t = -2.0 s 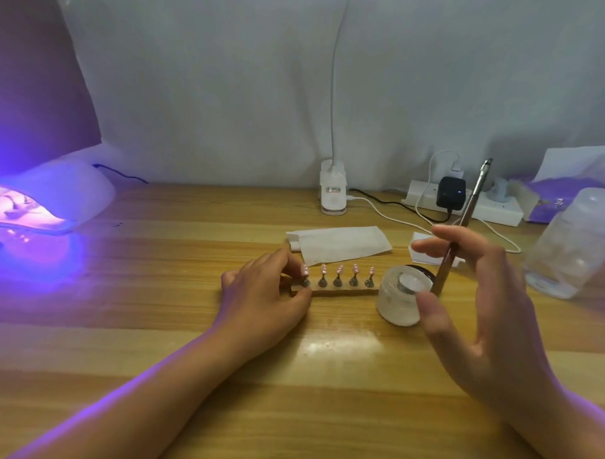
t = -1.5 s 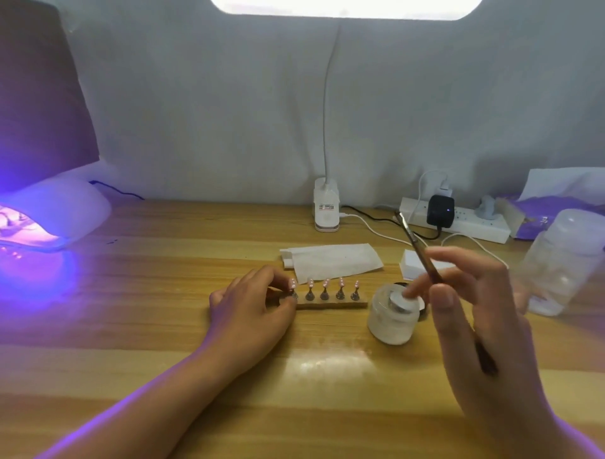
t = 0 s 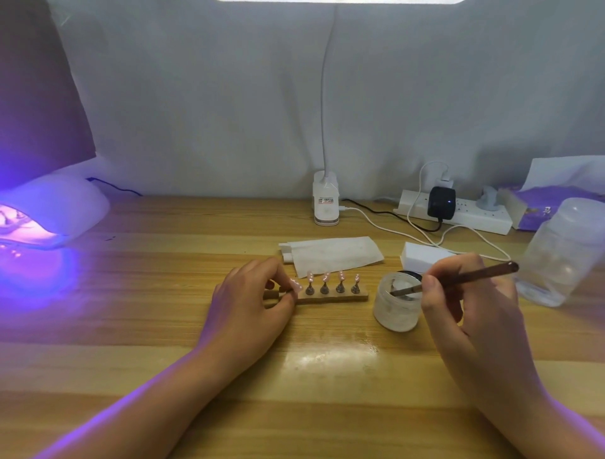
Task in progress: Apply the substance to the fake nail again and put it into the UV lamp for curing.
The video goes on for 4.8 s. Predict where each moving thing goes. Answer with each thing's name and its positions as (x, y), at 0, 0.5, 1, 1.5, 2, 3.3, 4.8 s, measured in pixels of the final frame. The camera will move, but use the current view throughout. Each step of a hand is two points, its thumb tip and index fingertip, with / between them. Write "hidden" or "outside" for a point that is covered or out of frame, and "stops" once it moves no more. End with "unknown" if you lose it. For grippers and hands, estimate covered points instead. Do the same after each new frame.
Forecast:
brown-handled nail brush: (456, 279) (449, 281) (450, 279) (473, 276) (434, 337) (444, 345) (441, 336)
pink fake nail on metal stand: (294, 287) (294, 287) (319, 296) (341, 316) (334, 321) stops
left hand: (297, 291)/(294, 291) (297, 293)/(297, 291) (320, 305)/(323, 302) (341, 326)/(344, 326) (335, 328)/(339, 325) (337, 331)/(341, 327) (342, 333)/(339, 329)
right hand: (424, 285)/(423, 284) (419, 286)/(418, 287) (420, 275)/(421, 282) (446, 273)/(437, 270) (378, 313)/(368, 296) (354, 318)/(370, 330) (359, 307)/(378, 321)

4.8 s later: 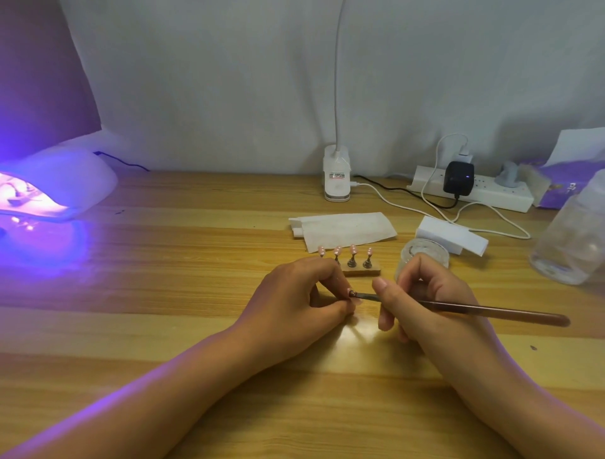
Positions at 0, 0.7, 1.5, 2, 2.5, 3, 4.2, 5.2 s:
brown-handled nail brush: (459, 309) (540, 246) (495, 281) (490, 277) (498, 285) (477, 310) (472, 311) (469, 322)
left hand: (354, 306)/(352, 301) (353, 305)/(353, 298) (360, 307)/(364, 299) (354, 303)/(364, 302) (358, 304)/(363, 298) (356, 305)/(362, 300) (358, 308)/(362, 301) (358, 311)/(355, 307)
right hand: (373, 279)/(393, 294) (499, 209)/(473, 236) (437, 255)/(454, 263) (433, 256)/(448, 259) (446, 238)/(457, 244) (388, 278)/(412, 295) (384, 281)/(406, 296) (374, 284)/(396, 299)

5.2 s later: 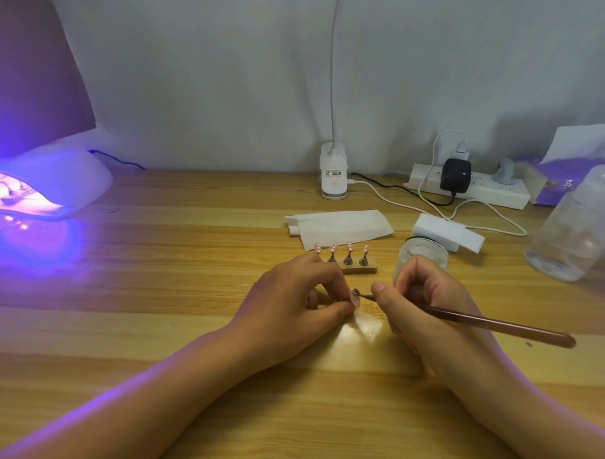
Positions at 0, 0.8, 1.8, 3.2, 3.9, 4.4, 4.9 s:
brown-handled nail brush: (464, 319) (463, 322) (460, 314) (464, 314) (470, 301) (468, 302) (466, 306)
right hand: (370, 281)/(392, 296) (363, 292)/(386, 298) (369, 278)/(389, 293) (369, 278)/(387, 293) (382, 281)/(404, 303) (381, 270)/(397, 293) (379, 271)/(396, 293)

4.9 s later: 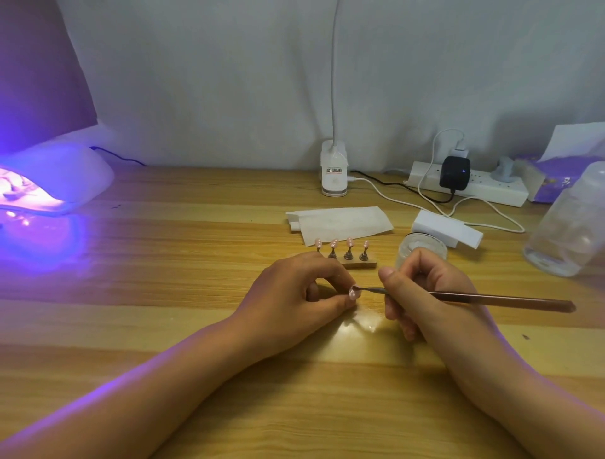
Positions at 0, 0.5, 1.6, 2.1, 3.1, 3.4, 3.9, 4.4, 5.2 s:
brown-handled nail brush: (464, 298) (462, 307) (473, 300) (464, 306) (520, 275) (520, 267) (500, 274) (510, 273) (468, 305)
right hand: (379, 264)/(396, 286) (367, 277)/(389, 288) (380, 279)/(399, 287) (369, 279)/(387, 291) (444, 219)/(473, 234) (450, 238)/(470, 253) (438, 249)/(458, 261) (448, 237)/(462, 255) (379, 273)/(388, 275)

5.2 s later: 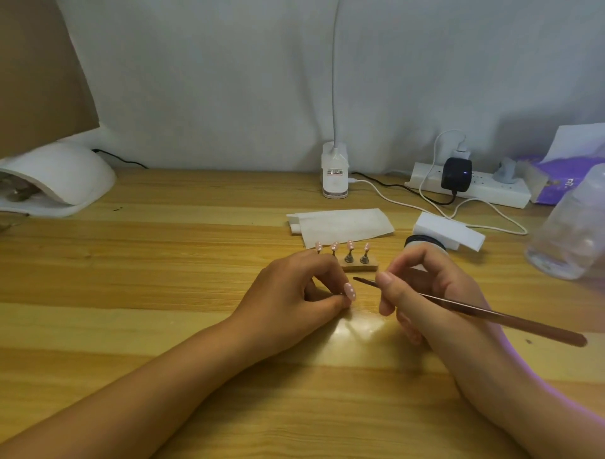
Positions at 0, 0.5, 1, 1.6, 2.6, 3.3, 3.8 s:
brown-handled nail brush: (470, 310) (452, 323) (470, 316) (463, 320) (458, 315) (514, 295) (514, 300)
pink fake nail on metal stand: (348, 292) (348, 292) (349, 292) (349, 293) (346, 293) (302, 244) (302, 253)
left hand: (350, 301)/(349, 296) (348, 304)/(350, 295) (349, 303)/(353, 296) (347, 303)/(353, 297) (347, 300)/(349, 296) (307, 247)/(303, 246) (308, 254)/(305, 255)
right hand: (379, 277)/(388, 279) (358, 294)/(374, 292) (370, 291)/(387, 291) (366, 301)/(385, 302) (363, 290)/(382, 298) (429, 247)/(444, 268) (420, 251)/(433, 268)

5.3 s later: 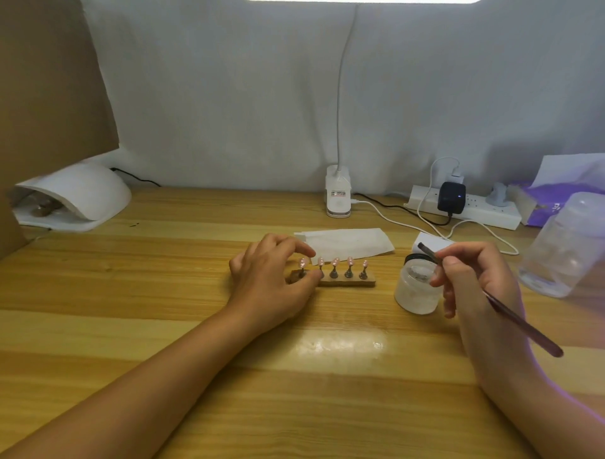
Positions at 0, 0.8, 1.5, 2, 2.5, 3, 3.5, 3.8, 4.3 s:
brown-handled nail brush: (490, 298) (479, 293) (497, 292) (470, 296) (478, 310) (466, 307) (461, 307) (463, 307) (467, 301)
pink fake nail on metal stand: (320, 268) (323, 270) (354, 295) (376, 313) (375, 319) (379, 319) (379, 322) (379, 320) (372, 315)
small frosted gel jar: (419, 287) (419, 287) (419, 287) (399, 288) (394, 286) (396, 290) stops
left hand: (321, 267)/(316, 252) (325, 271)/(323, 267) (348, 297)/(348, 291) (371, 313)/(374, 307) (368, 318)/(373, 311) (375, 316)/(375, 306) (376, 317)/(369, 311) (375, 317)/(370, 308) (369, 314)/(369, 310)
right hand: (442, 258)/(437, 253) (442, 249)/(450, 245) (459, 246)/(462, 251) (426, 254)/(428, 249) (418, 273)/(434, 284) (413, 274)/(430, 289) (409, 273)/(429, 291) (412, 271)/(427, 286) (419, 264)/(431, 281)

